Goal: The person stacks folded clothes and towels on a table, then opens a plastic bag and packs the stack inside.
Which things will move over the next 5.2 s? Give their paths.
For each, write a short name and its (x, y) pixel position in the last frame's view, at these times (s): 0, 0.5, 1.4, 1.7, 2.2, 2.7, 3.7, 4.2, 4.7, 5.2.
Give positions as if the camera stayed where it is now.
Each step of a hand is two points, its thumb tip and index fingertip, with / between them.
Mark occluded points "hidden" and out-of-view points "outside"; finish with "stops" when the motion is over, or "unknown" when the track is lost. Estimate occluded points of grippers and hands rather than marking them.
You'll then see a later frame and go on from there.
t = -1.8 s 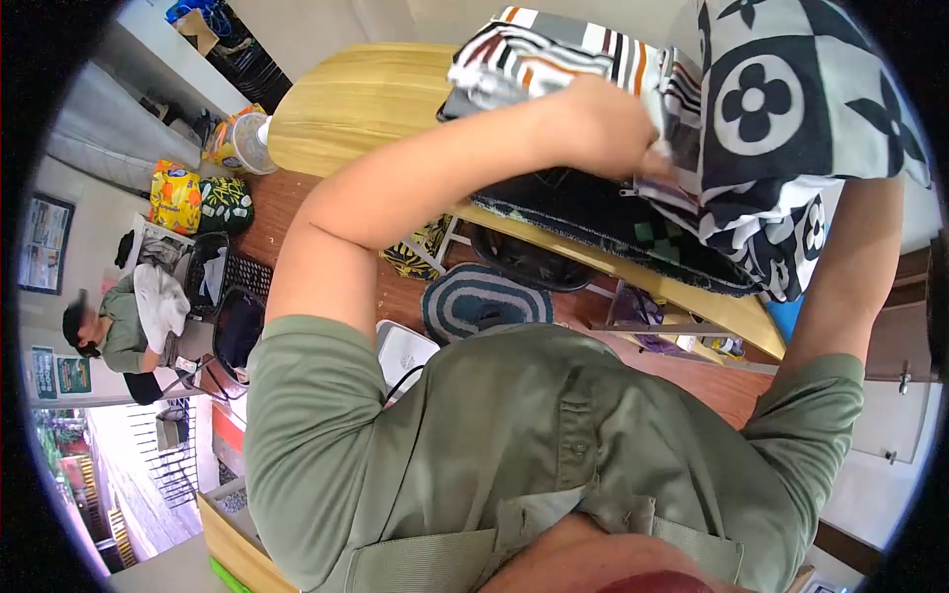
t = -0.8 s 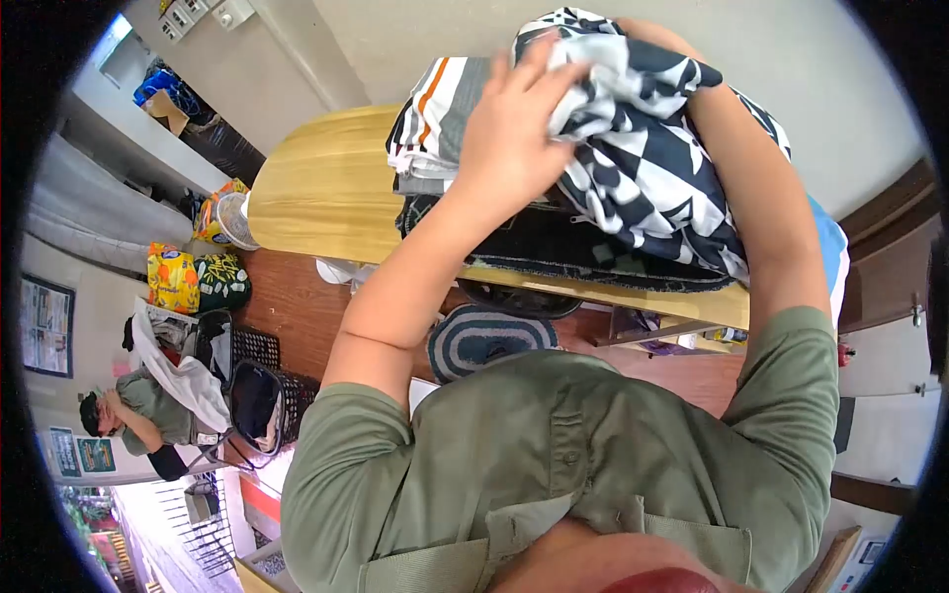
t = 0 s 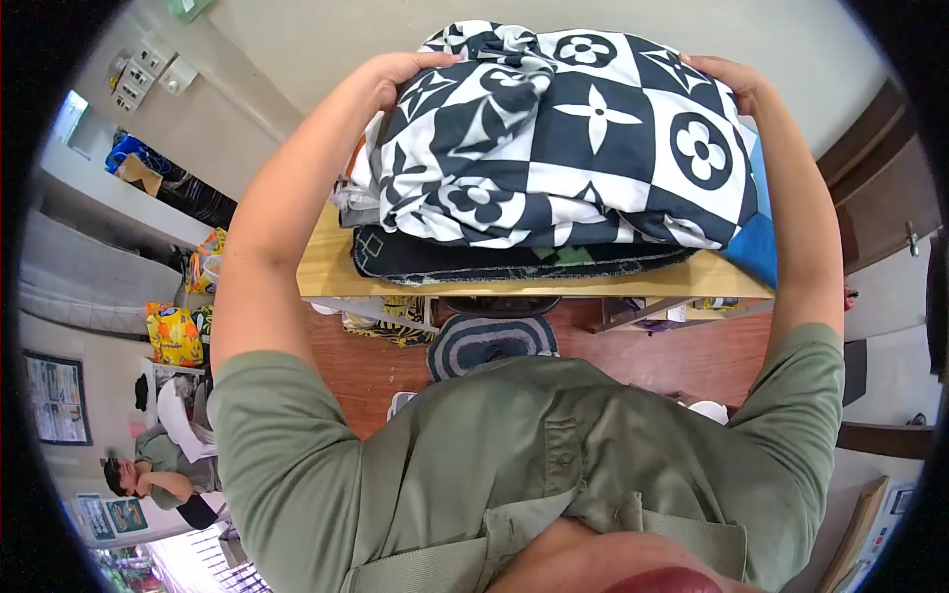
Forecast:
black and white patterned sheet: (564, 141) (550, 145) (526, 154) (517, 155) (511, 162) (525, 178) (583, 167) (567, 178) (710, 213) (774, 294)
pastel color-block sheet: (756, 215) (756, 215) (756, 215) (756, 215) (756, 215) (756, 215) (756, 215) (756, 215) (756, 215) (781, 231)
right hand: (676, 62)/(673, 72) (759, 78)/(744, 53) (667, 58)/(662, 68) (666, 66)/(674, 70) (544, 47)/(565, 21) (606, 76)/(625, 70) (747, 256)/(772, 237) (529, 287)/(539, 248) (775, 245)/(809, 223) (807, 307)/(808, 310)

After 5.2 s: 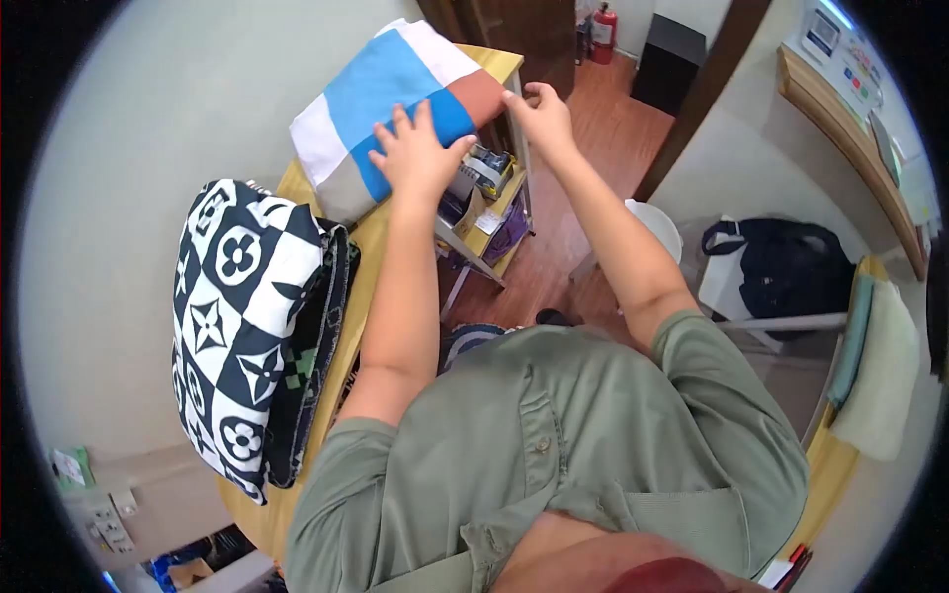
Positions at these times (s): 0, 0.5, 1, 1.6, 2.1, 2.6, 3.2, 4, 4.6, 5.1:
pastel color-block sheet: (389, 116) (435, 128) (367, 160) (337, 256) (275, 308) (236, 346) (233, 356) (217, 330) (223, 326) (231, 314)
left hand: (464, 140)/(423, 104) (470, 158)/(436, 132) (289, 186)/(289, 168) (224, 361)/(180, 334) unknown
right hand: (496, 99)/(512, 92) (530, 131)/(511, 126) (513, 113)/(494, 126) (445, 68)/(441, 81) (213, 6)/(215, 23) (245, 166)/(266, 173) (183, 219)/(192, 194) (172, 180)/(178, 156) (192, 200)/(201, 179) (189, 139)/(203, 103)

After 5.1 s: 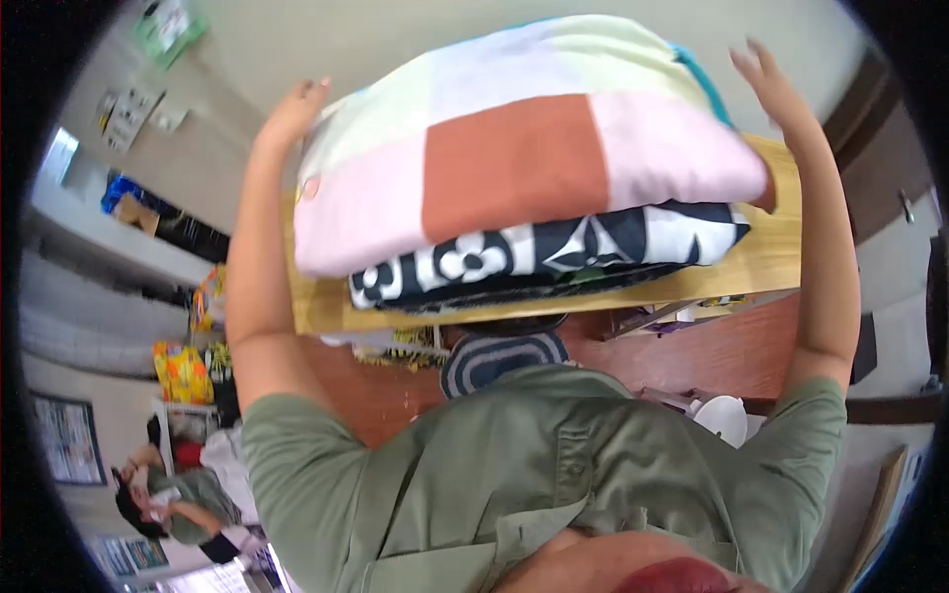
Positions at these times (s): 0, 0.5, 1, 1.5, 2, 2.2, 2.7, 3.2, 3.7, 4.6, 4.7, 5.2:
pastel color-block sheet: (516, 133) (516, 158) (566, 161) (563, 155) (577, 166) (606, 167) (858, 540) stops
left hand: (335, 80)/(323, 85) (453, 99)/(432, 104) (365, 244)/(373, 182) (320, 273)/(342, 236) (484, 124)/(469, 92) (449, 125)/(423, 97) (674, 230)/(686, 182) (628, 194)/(660, 141) (498, 234)/(553, 201) (761, 438)/(787, 421) (761, 479)/(788, 468) (763, 577)/(761, 573)
right hand: (731, 48)/(740, 40) (600, 84)/(621, 81) (735, 201)/(730, 145) (754, 197)/(742, 163) (591, 97)/(611, 66) (702, 134)/(707, 132) (748, 369)/(747, 352) (687, 421)/(693, 402) (682, 435)/(683, 418) unknown

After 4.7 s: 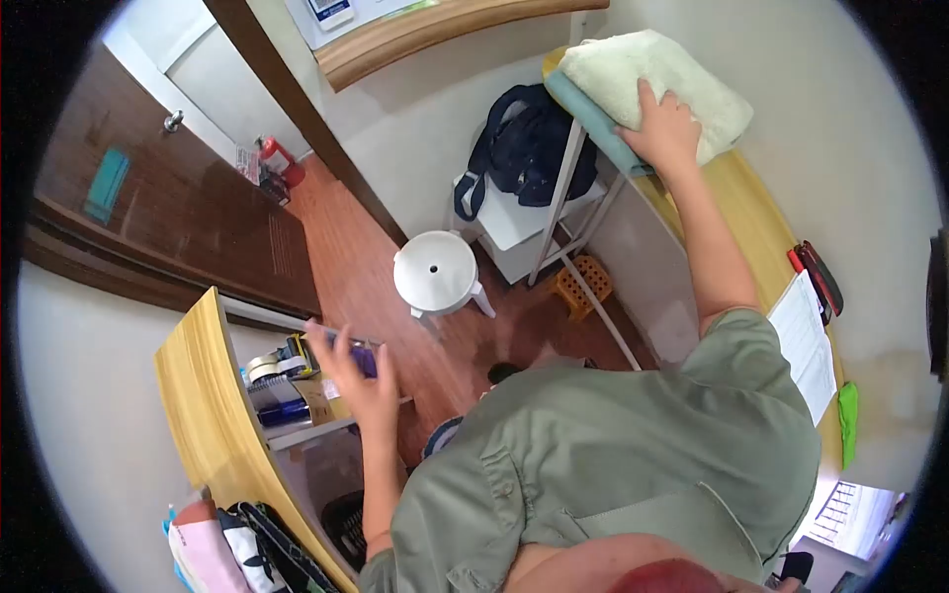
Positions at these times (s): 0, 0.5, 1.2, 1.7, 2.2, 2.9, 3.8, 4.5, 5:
folded teal towel: (593, 122) (593, 122) (666, 142) (676, 159) (360, 451) outside outside stops
pale green textured towel: (660, 92) (755, 61) (802, 110) (765, 81) (480, 38) (171, 419) outside outside outside
left hand: (379, 352)/(347, 331) (516, 204)/(518, 197) (650, 169)/(630, 178) (663, 119)/(662, 127) (317, 479)/(309, 428) outside unknown
right hand: (640, 117)/(661, 78) (804, 22)/(790, 25) (843, 80)/(831, 78) (814, 66)/(799, 67) outside (86, 366)/(106, 351) (217, 572)/outside (220, 569)/(214, 566) unknown

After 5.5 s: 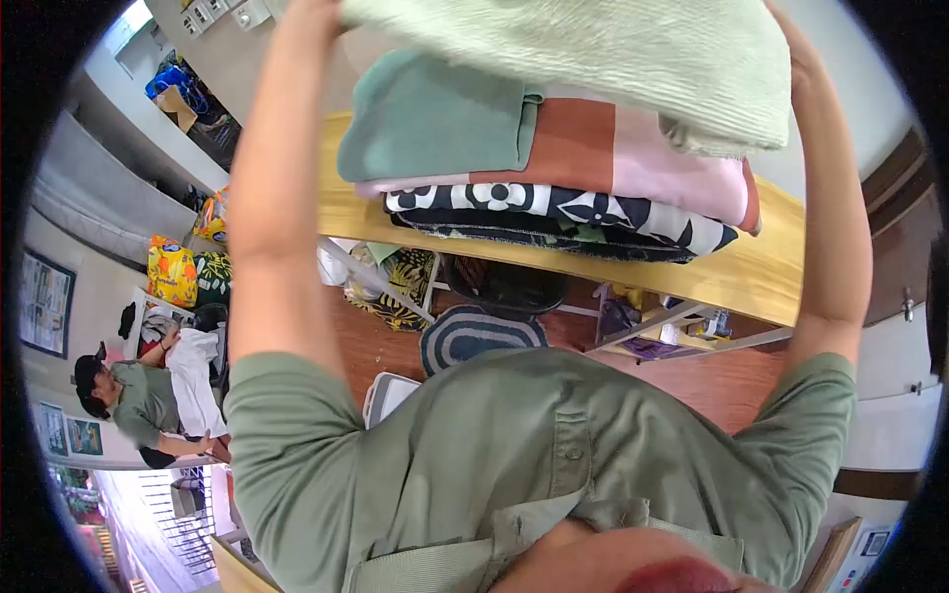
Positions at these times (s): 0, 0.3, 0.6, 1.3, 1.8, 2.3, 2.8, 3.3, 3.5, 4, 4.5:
folded teal towel: (437, 122) (437, 122) (437, 122) (442, 151) (444, 164) (444, 164) (444, 164) (448, 137) (480, 155) (479, 157) (504, 162)
pale green textured towel: (555, 107) (545, 100) (543, 101) (549, 107) (553, 111) (554, 104) (547, 124) (613, 78) (533, 81) (558, 85) (574, 96)

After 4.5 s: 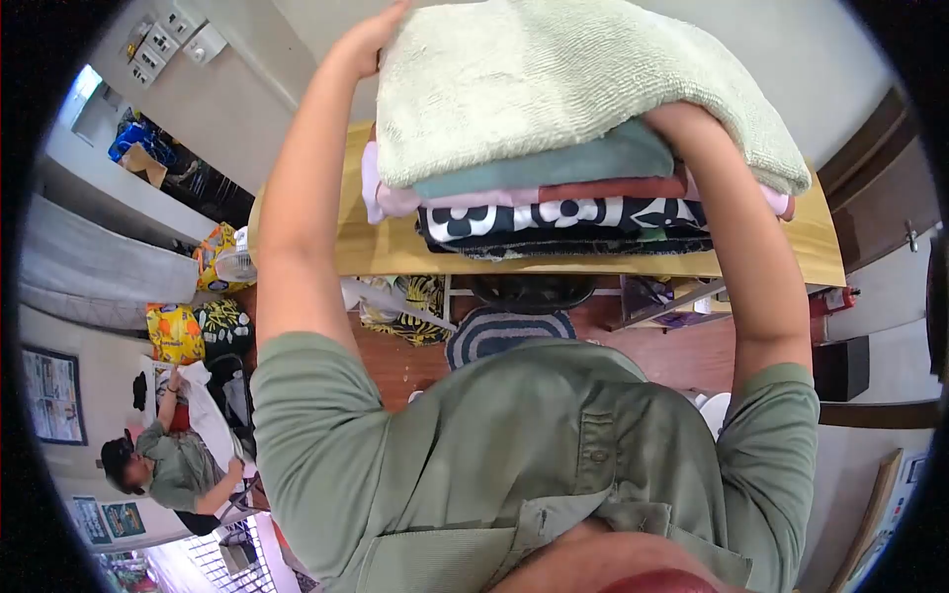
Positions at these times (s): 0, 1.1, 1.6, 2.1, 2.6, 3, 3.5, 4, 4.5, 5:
pale green textured towel: (571, 77) (592, 100) (609, 76) (591, 112) (583, 113) (570, 76) stops
dark blue spray bottle: hidden hidden hidden hidden hidden hidden hidden (734, 272) (718, 381) (682, 343)
left hand: (415, 1)/(419, 21) (435, 33)/(449, 48) (419, 36)/(439, 49) (404, 49)/(389, 51) (520, 60)/(486, 27) (407, 158)/(426, 150) (542, 316)/(509, 280) (658, 391)/(654, 356) (701, 426)/(708, 370) (661, 380)/(664, 314)
right hand: (605, 102)/(610, 79) (738, 63)/(741, 82) (759, 58)/(738, 61) (753, 78)/(753, 78) (690, 78)/(699, 64) (823, 313)/(822, 301) (716, 252)/(720, 249) (742, 265)/(750, 274) (731, 392)/(744, 354) (690, 315)/(711, 296)

